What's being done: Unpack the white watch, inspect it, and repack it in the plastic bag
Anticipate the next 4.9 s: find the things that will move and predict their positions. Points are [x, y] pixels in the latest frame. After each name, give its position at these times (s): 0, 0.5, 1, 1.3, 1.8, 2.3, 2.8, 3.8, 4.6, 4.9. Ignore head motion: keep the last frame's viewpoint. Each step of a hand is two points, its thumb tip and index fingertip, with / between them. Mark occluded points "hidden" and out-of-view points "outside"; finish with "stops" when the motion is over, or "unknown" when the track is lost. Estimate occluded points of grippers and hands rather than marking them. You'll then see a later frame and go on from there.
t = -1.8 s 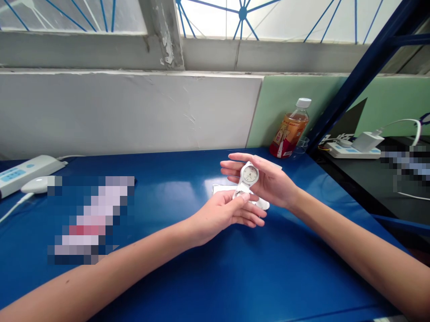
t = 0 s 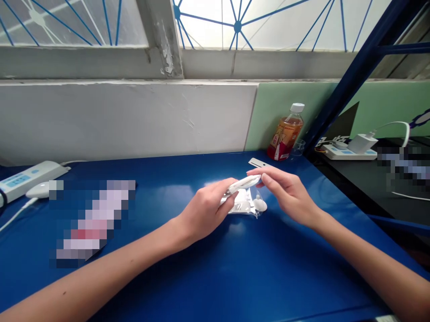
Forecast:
white wristwatch: [245, 183] [247, 193] [256, 186] [262, 184] [251, 189] [249, 193] [247, 195] hidden hidden hidden
clear plastic bag with white card and round tag: [241, 202] [241, 202] [235, 197] [234, 189] [233, 192] [233, 195] stops
left hand: [234, 194]/[243, 185] [239, 204]/[244, 186] [239, 209]/[238, 189] [233, 200]/[233, 180] [233, 202]/[233, 183] [237, 206]/[236, 187] [237, 206]/[236, 188] [236, 206]/[236, 189] [239, 209]/[237, 186] [238, 209]/[236, 187]
right hand: [261, 177]/[248, 175] [258, 190]/[249, 184] [267, 180]/[260, 179] [272, 177]/[264, 177] [256, 185]/[254, 186] [255, 194]/[254, 193] [251, 198]/[250, 197] [257, 203]/[242, 192] [251, 198]/[243, 182] [251, 196]/[242, 183]

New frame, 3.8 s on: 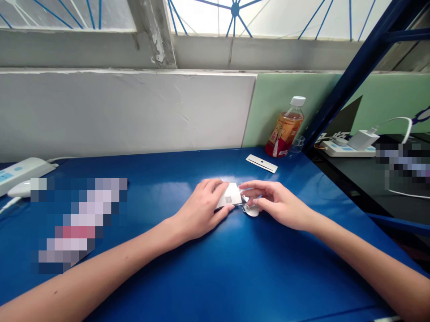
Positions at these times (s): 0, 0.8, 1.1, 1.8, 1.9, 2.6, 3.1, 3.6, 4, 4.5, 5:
clear plastic bag with white card and round tag: [229, 194] [232, 195] [231, 195] [232, 195] [232, 195] [231, 196] [230, 196] [230, 196] [231, 197] [232, 198] [239, 198]
left hand: [232, 206]/[232, 188] [234, 209]/[233, 185] [234, 209]/[232, 186] [234, 210]/[232, 185] [234, 209]/[232, 185] [234, 210]/[231, 185] [234, 210]/[231, 186] [234, 210]/[232, 187] [234, 210]/[232, 186] [234, 210]/[233, 186] [236, 209]/[243, 188]
right hand: [254, 204]/[238, 192] [247, 198]/[240, 181] [248, 196]/[239, 182] [248, 193]/[244, 191] [248, 195]/[244, 195] [243, 199]/[241, 194] [245, 201]/[239, 194] [246, 201]/[235, 193] [244, 207]/[233, 192] [233, 219]/[231, 193] [254, 191]/[241, 188]

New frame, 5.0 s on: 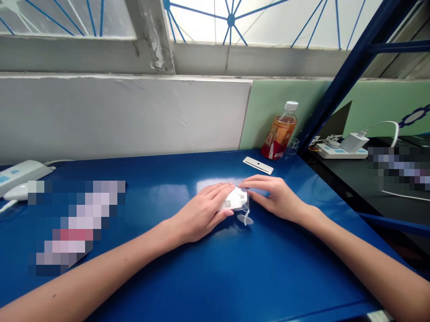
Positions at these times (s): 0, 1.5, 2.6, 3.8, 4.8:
left hand: [232, 210]/[239, 189] [235, 229]/[231, 188] [236, 229]/[233, 187] [237, 231]/[232, 186] [234, 225]/[231, 185]
right hand: [250, 192]/[238, 190] [246, 202]/[238, 181] [252, 231]/[239, 182] [253, 229]/[240, 182] [249, 228]/[241, 182]

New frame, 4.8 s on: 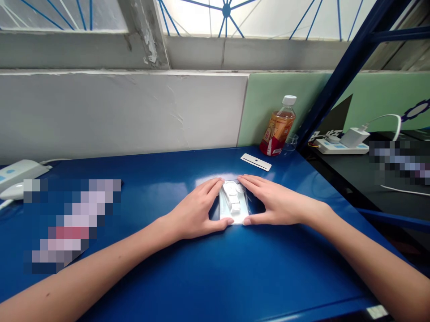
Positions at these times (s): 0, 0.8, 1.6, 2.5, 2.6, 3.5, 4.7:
left hand: [230, 222]/[228, 182] [230, 221]/[228, 182] [220, 201]/[226, 182] [227, 215]/[226, 185] [227, 217]/[226, 185] [218, 200]/[226, 182] [228, 212]/[226, 190]
right hand: [246, 225]/[238, 179] [245, 224]/[238, 178] [245, 198]/[242, 179] [247, 210]/[238, 181] [247, 209]/[238, 182] [243, 186]/[238, 182] [247, 197]/[229, 190]

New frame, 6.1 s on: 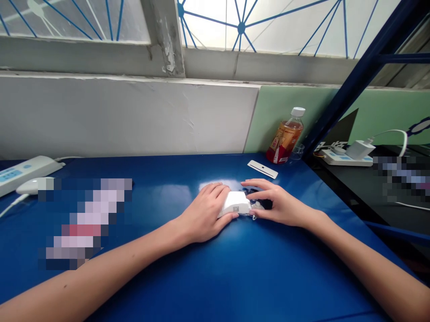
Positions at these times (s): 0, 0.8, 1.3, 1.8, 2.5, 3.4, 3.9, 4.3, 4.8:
white wristwatch: hidden [252, 199] [268, 190] [275, 184] [234, 176] [233, 168] stops
clear plastic bag with white card and round tag: [234, 203] [231, 200] [231, 199] [231, 202] [217, 194] stops
left hand: [238, 214]/[235, 199] [234, 211]/[230, 194] [233, 208]/[228, 192] [234, 214]/[228, 189] [229, 203]/[232, 206] [244, 198]/[252, 212] [240, 195]/[251, 209] [241, 197]/[250, 208] [240, 195]/[248, 206]
right hand: [252, 212]/[244, 205] [251, 210]/[243, 194] [264, 195]/[262, 191] [276, 161]/[270, 181] [231, 150]/[220, 160] [239, 152]/[214, 160] [236, 153]/[211, 167] [235, 153]/[210, 170] [238, 152]/[213, 166]

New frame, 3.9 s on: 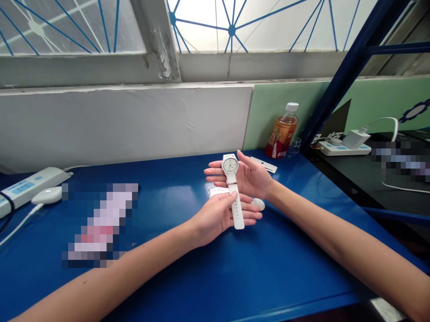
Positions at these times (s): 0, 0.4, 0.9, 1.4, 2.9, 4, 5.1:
white wristwatch: [230, 168] [230, 168] [231, 167] [234, 163] [232, 167] [232, 173] [232, 179]
left hand: [241, 190]/[253, 202] [242, 192]/[252, 202] [241, 190]/[250, 200] [241, 187]/[247, 192] [242, 187]/[249, 196] [242, 185]/[244, 191] [241, 181]/[248, 197]
right hand: [235, 151]/[212, 166] [234, 151]/[212, 168] [237, 150]/[214, 165] [237, 149]/[222, 157] [232, 156]/[214, 159] [238, 144]/[215, 163] [237, 142]/[212, 165]

